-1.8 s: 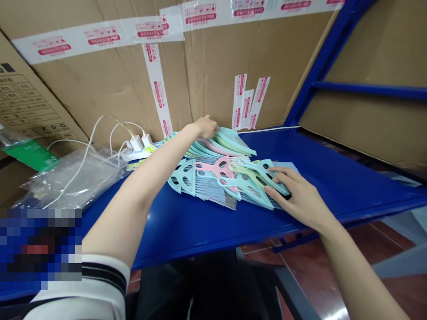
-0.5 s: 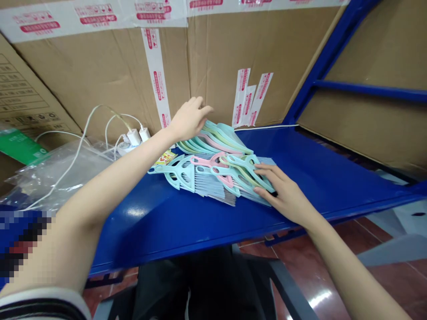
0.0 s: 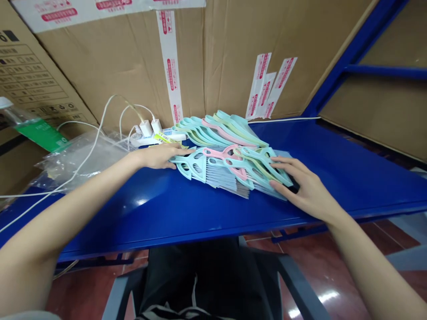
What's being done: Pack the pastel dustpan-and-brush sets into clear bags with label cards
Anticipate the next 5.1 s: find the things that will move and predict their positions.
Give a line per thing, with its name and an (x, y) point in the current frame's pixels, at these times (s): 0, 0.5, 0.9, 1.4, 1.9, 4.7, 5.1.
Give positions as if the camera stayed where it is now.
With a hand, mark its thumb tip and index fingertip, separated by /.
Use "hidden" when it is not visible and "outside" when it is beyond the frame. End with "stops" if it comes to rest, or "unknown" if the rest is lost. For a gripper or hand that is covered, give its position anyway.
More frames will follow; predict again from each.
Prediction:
pile of pastel brushes: (220, 171) (225, 172) (228, 172) (231, 172) stops
left hand: (178, 168)/(197, 151) (187, 159)/(206, 150) (194, 163)/(214, 152) (206, 175)/(215, 149) (207, 176)/(221, 149) (159, 152)/(161, 155) (185, 167)/(189, 148)
right hand: (267, 180)/(263, 169) (271, 176)/(265, 169) (274, 175)/(266, 168) (273, 174)/(265, 166) (273, 175)/(266, 165) (273, 174)/(266, 166) (260, 185)/(264, 168)

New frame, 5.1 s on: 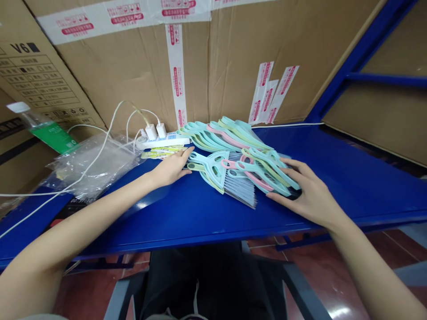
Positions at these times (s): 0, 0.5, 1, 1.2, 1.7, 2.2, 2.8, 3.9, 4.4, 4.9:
pile of pastel brushes: (237, 175) (236, 176) (228, 181) (215, 182) (215, 182) (215, 182) (229, 176) (227, 173) (227, 173) (224, 175)
left hand: (189, 169)/(194, 151) (191, 168)/(196, 156) (168, 182)/(177, 162) (154, 181)/(162, 174) (164, 181)/(169, 173) (189, 176)/(188, 153) (196, 170)/(201, 153) (203, 155)/(206, 155) (203, 154)/(205, 155) (189, 157)/(193, 149)
right hand: (265, 188)/(268, 172) (262, 185)/(271, 176) (256, 185)/(266, 162) (221, 172)/(223, 155) (187, 173)/(182, 163) (232, 189)/(229, 149) (238, 183)/(237, 158) (240, 165)/(238, 152) (242, 160)/(239, 152) (281, 170)/(268, 157)

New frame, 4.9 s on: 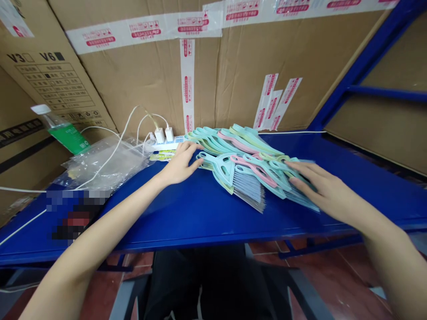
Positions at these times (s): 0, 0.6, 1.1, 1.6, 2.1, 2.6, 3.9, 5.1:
left hand: (200, 160)/(203, 153) (173, 187)/(168, 193) (174, 188)/(169, 191) (173, 189)/(167, 195) (173, 190)/(167, 195) (173, 190)/(168, 195) (173, 189)/(168, 196) (170, 182)/(169, 188)
right hand: (289, 174)/(275, 162) (193, 176)/(200, 186) (194, 187)/(202, 194) (197, 176)/(205, 185) (198, 171)/(208, 175) (187, 179)/(200, 185) (199, 181)/(211, 190) (198, 183)/(208, 190)

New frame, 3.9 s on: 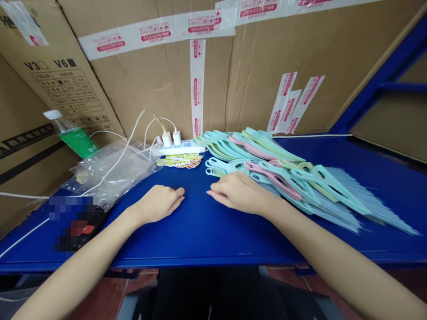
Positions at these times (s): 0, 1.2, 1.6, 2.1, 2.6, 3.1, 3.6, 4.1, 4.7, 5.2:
light blue dustpan: (267, 140) (267, 140) (267, 140) (274, 138) (278, 118) (197, 170) (189, 200) (192, 207) (197, 229) (197, 231)
light blue hand brush: (339, 188) (339, 188) (339, 188) (339, 188) (339, 188) (339, 188) (346, 189) (340, 181) (206, 193) (195, 204)
left hand: (181, 198)/(175, 205) (177, 190)/(176, 196) (215, 157)/(211, 158) (259, 135)/(261, 136) (250, 116)/(254, 114) (164, 177)/(166, 160) (149, 202)/(156, 186) (158, 209)/(166, 196) (159, 212)/(167, 191) (159, 212)/(165, 187)
right hand: (209, 190)/(223, 201) (209, 193)/(221, 201) (207, 193)/(208, 195) (213, 190)/(202, 192) (212, 187)/(204, 189) (215, 220)/(201, 215) (314, 166)/(304, 166) (306, 162)/(300, 162) (181, 212)/(177, 212) (162, 210)/(160, 205)

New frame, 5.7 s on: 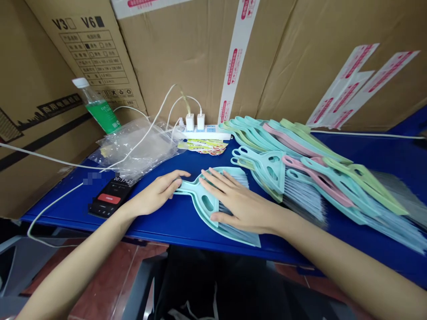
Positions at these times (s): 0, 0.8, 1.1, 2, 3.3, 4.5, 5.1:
light blue dustpan: (222, 215) (224, 216) (224, 216) (225, 215) (223, 215) (220, 193) (220, 193)
light blue hand brush: (212, 200) (215, 200) (215, 200) (216, 199) (216, 199) (221, 184) (221, 184)
yellow printed label card: hidden hidden hidden hidden hidden (210, 143) (232, 172)
left hand: (183, 181)/(191, 177) (189, 183)/(194, 188) (189, 184)/(194, 188) (190, 185)/(194, 189) (187, 180)/(190, 186) (227, 147)/(227, 143) (221, 178)/(227, 186)
right hand: (204, 219)/(196, 182) (204, 212)/(188, 188) (204, 213)/(189, 189) (204, 212)/(189, 186) (212, 206)/(209, 173) (220, 178)/(225, 159) (246, 162)/(231, 154)

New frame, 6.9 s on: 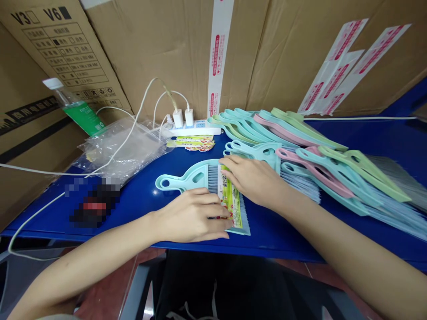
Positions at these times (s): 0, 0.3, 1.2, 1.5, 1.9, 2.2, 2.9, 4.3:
light blue dustpan: (207, 194) (207, 194) (207, 194) (210, 207) (206, 210) (201, 206) (210, 211) (265, 198)
light blue hand brush: (205, 182) (205, 182) (205, 182) (204, 192) (201, 194) (195, 190) (203, 196) (253, 180)
yellow printed label card: (230, 197) (231, 196) (230, 197) (228, 198) (225, 201) (221, 196) (232, 198) (292, 185)
clear plastic bag: (126, 149) (126, 149) (126, 149) (126, 149) (126, 149) (126, 149) (126, 149) (148, 163)
left hand: (232, 237)/(231, 225) (229, 236)/(230, 221) (227, 233)/(226, 214) (196, 176)/(196, 164) (187, 172)/(192, 167) (179, 166)/(188, 162) (170, 156)/(172, 148) (177, 187)/(188, 189)
right hand: (224, 170)/(221, 169) (225, 171)/(219, 169) (237, 173)/(220, 170) (237, 173)/(218, 169) (234, 171)/(214, 162) (226, 172)/(219, 143) (230, 189)/(217, 173) (284, 177)/(274, 153)

